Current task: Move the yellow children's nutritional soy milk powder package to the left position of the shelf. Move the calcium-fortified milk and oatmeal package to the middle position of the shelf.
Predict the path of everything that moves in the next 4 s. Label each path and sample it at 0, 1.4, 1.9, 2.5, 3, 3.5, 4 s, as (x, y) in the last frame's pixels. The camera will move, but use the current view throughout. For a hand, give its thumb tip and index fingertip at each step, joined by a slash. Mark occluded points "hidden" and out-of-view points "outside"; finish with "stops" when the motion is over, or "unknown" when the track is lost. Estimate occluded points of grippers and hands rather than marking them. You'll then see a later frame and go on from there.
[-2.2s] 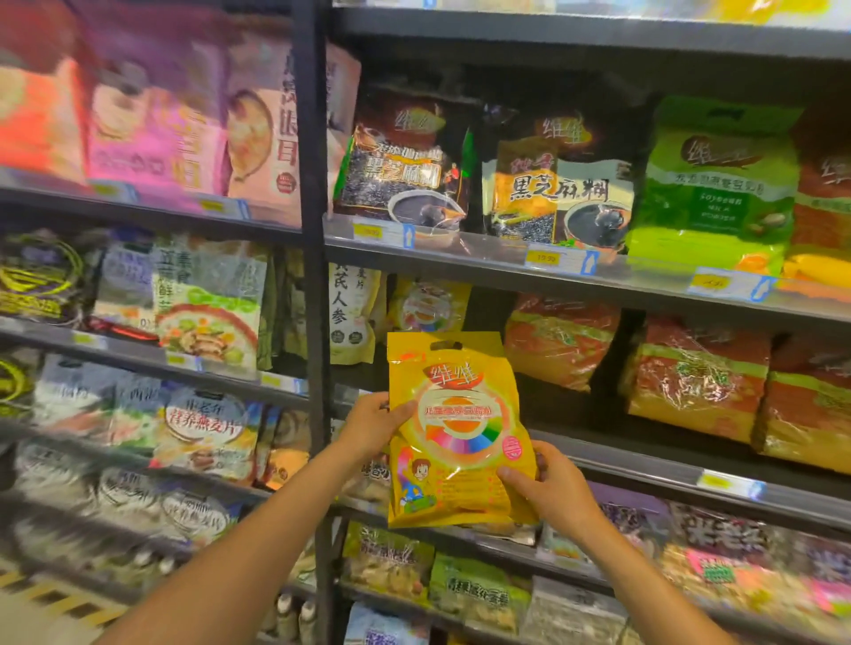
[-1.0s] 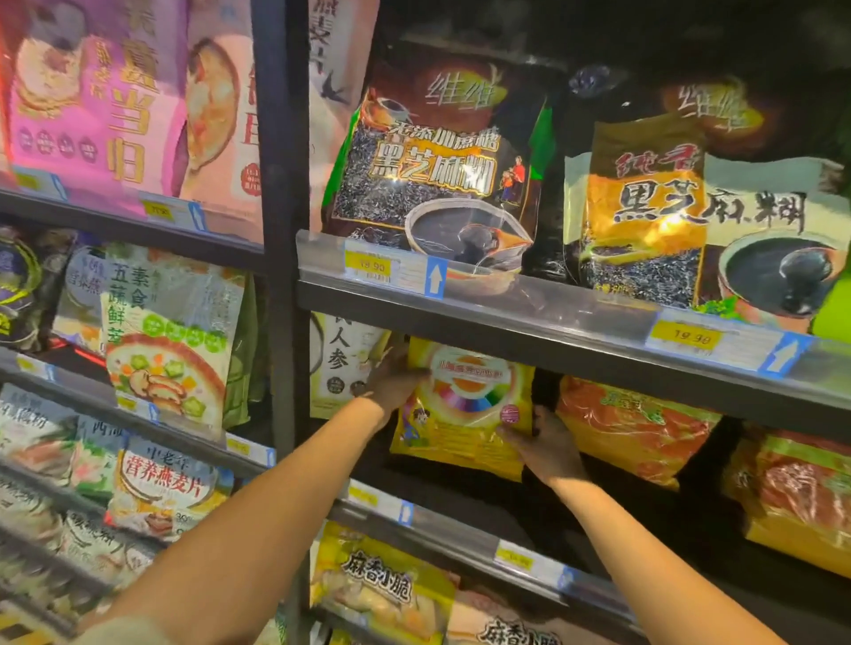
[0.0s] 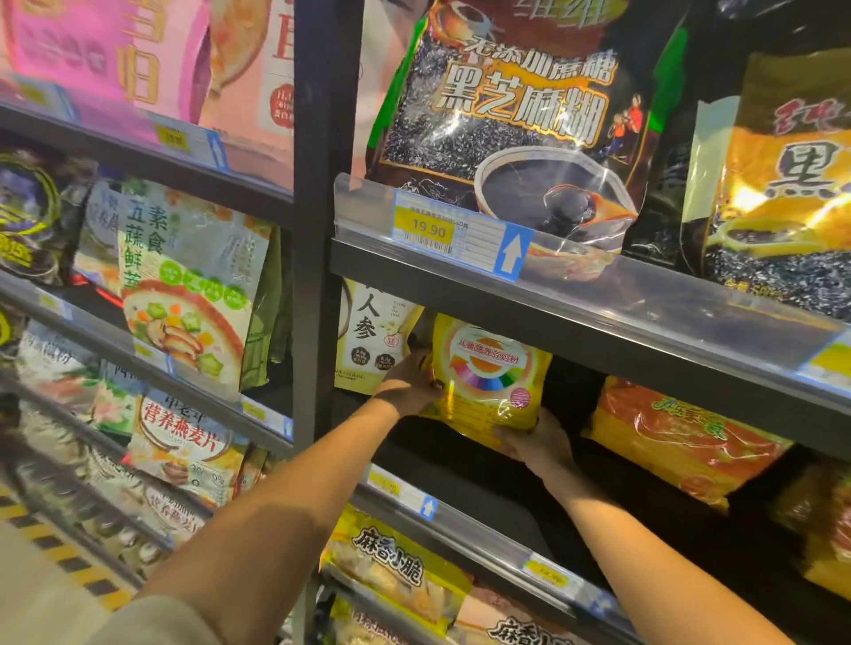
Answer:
left hand: (444, 395)/(435, 361) (463, 400)/(431, 343) (458, 412)/(433, 356) (429, 506)/(431, 433) (160, 619)/(150, 501) outside outside
right hand: (491, 432)/(514, 416) (492, 414)/(530, 397) (504, 429)/(540, 418) (492, 516)/(531, 469) (280, 618)/(331, 508) outside outside

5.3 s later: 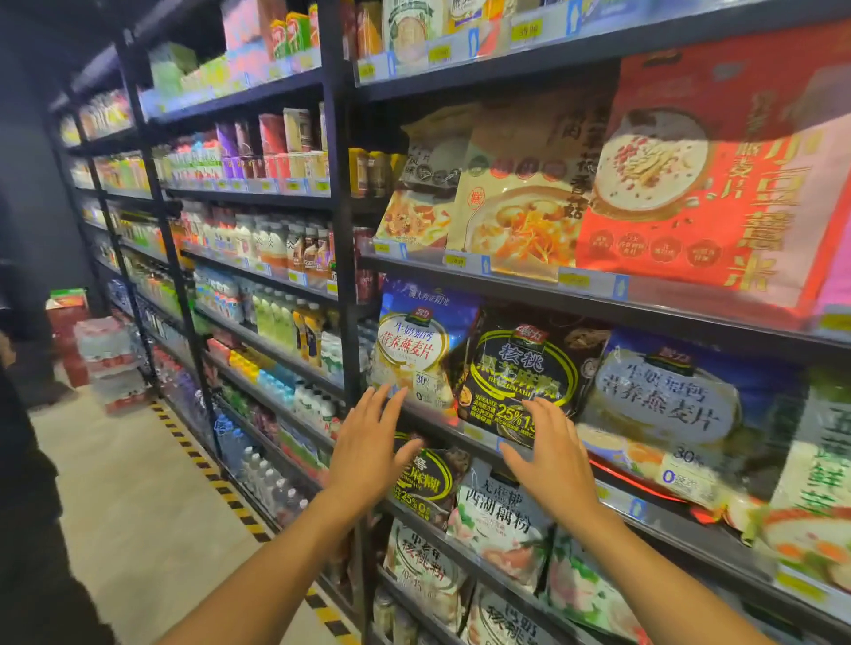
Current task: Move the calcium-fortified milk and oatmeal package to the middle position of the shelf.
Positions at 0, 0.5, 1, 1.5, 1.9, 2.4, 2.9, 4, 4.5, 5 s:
blue calcium milk oatmeal package: (418, 350) (418, 350) (418, 350) (420, 347) (423, 344) (429, 340) (438, 356) (596, 457) (643, 434) (652, 420)
left hand: (420, 434)/(400, 384) (405, 366)/(386, 333) (397, 330)/(385, 316) (395, 325)/(385, 329) (398, 321)/(391, 326) (404, 314)/(400, 316) (415, 320)/(404, 326) (553, 401)/(545, 414) (600, 378)/(581, 383) (605, 372)/(583, 386)
right hand: (500, 441)/(525, 400) (461, 393)/(486, 362) (438, 380)/(471, 355) (419, 390)/(445, 377) (428, 383)/(444, 373) (449, 368)/(465, 353) (453, 393)/(476, 383) (664, 556)/(675, 539) (724, 502)/(740, 490) (723, 472)/(749, 466)

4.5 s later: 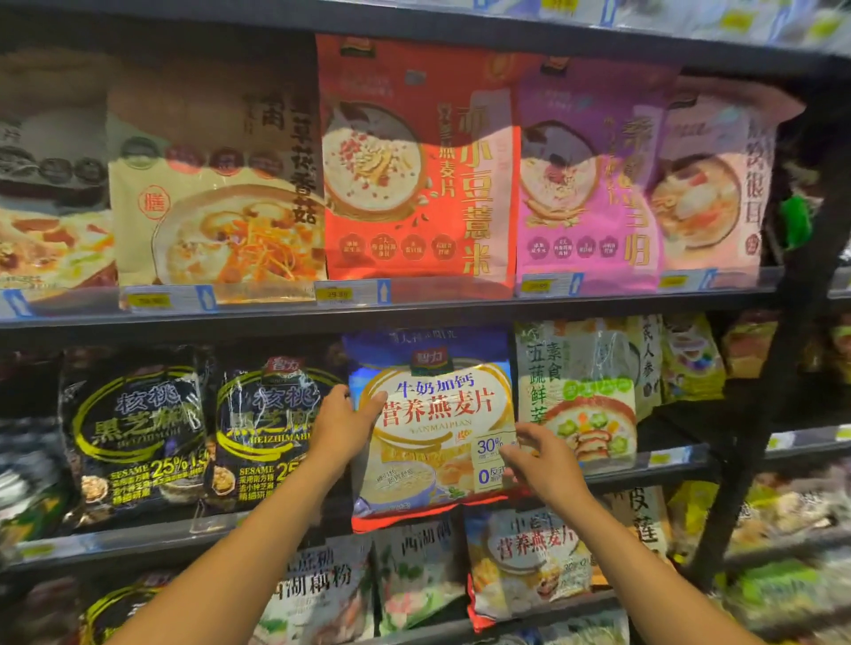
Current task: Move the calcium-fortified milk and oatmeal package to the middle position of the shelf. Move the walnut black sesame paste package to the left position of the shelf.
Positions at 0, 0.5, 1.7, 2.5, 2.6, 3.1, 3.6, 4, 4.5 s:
blue calcium milk oatmeal package: (433, 423) (429, 405) (437, 413) stops
black walnut sesame paste package: (273, 426) (273, 426) (273, 426) (273, 426) (273, 426) (273, 426) (280, 422) (283, 423) (237, 421)
left hand: (386, 388)/(361, 399) (377, 378)/(362, 400) (385, 403)/(356, 408) (302, 487)/(264, 429) (284, 484)/(243, 427) (240, 423)/(199, 408) (237, 388)/(214, 422) (232, 394)/(204, 399) (195, 357)/(174, 351)
right hand: (505, 449)/(509, 433) (489, 423)/(499, 409) (485, 454)/(509, 418) (419, 507)/(440, 448) (399, 511)/(419, 448) (318, 486)/(348, 432) (305, 476)/(337, 441) (312, 452)/(347, 437) (294, 430)/(315, 409)

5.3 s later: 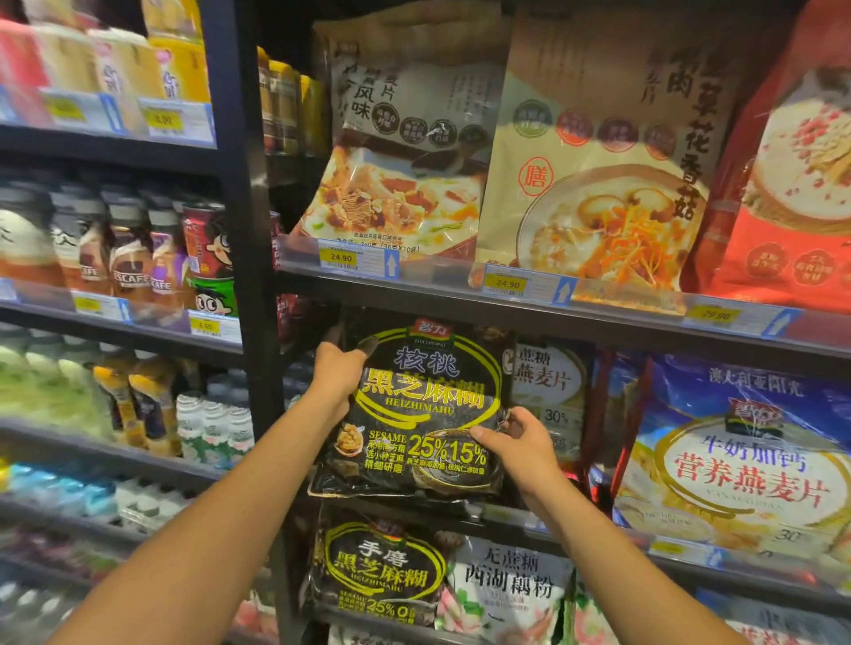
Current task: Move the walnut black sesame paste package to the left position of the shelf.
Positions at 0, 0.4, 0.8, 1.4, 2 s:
black walnut sesame paste package: (416, 406) (411, 386) (412, 394) (408, 398) (400, 397)
left hand: (373, 339)/(351, 327) (370, 320)/(352, 304) (362, 339)/(340, 315) (376, 417)/(324, 373) (373, 418)/(330, 381)
right hand: (472, 432)/(487, 421) (455, 410)/(477, 405) (447, 429)/(481, 421) (425, 469)/(457, 416) (424, 459)/(452, 422)

